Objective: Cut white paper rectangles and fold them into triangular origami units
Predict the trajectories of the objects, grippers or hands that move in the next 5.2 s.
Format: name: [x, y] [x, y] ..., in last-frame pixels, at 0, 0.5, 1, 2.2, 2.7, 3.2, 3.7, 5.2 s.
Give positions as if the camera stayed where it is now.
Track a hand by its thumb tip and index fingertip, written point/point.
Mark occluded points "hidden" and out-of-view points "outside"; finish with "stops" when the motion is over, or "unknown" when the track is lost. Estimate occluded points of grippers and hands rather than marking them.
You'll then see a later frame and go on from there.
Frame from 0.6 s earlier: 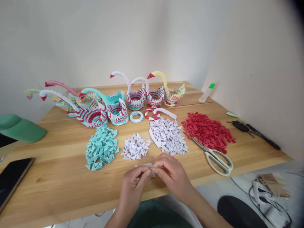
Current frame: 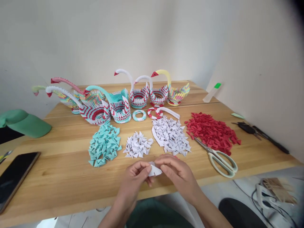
small folded white paper piece: [154, 170] [153, 170] [153, 169] [154, 169] [156, 175] [156, 175] [158, 178] [155, 173]
left hand: [153, 165]/[152, 172] [156, 169]/[154, 175] [155, 166]/[153, 175] [156, 167]/[153, 174] [159, 171]/[154, 179] [155, 176]/[155, 184] [160, 179]/[158, 187] [155, 175]/[153, 185]
right hand: [160, 167]/[155, 167] [158, 166]/[153, 168] [160, 163]/[156, 172] [160, 168]/[158, 170] [167, 175]/[160, 178] [162, 173]/[161, 178] [162, 178]/[156, 171] [156, 169]/[162, 179]

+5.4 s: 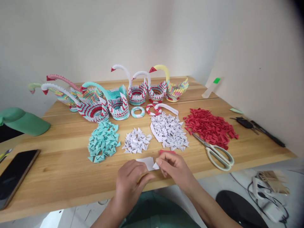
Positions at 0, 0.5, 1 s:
right hand: [156, 158]/[163, 169] [153, 160]/[160, 171] [154, 161]/[157, 172]

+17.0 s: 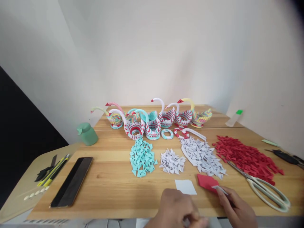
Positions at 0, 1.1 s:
left hand: [200, 227]/outside [134, 153]/[133, 157]
right hand: [218, 193]/[216, 190] [224, 196]/[221, 194]

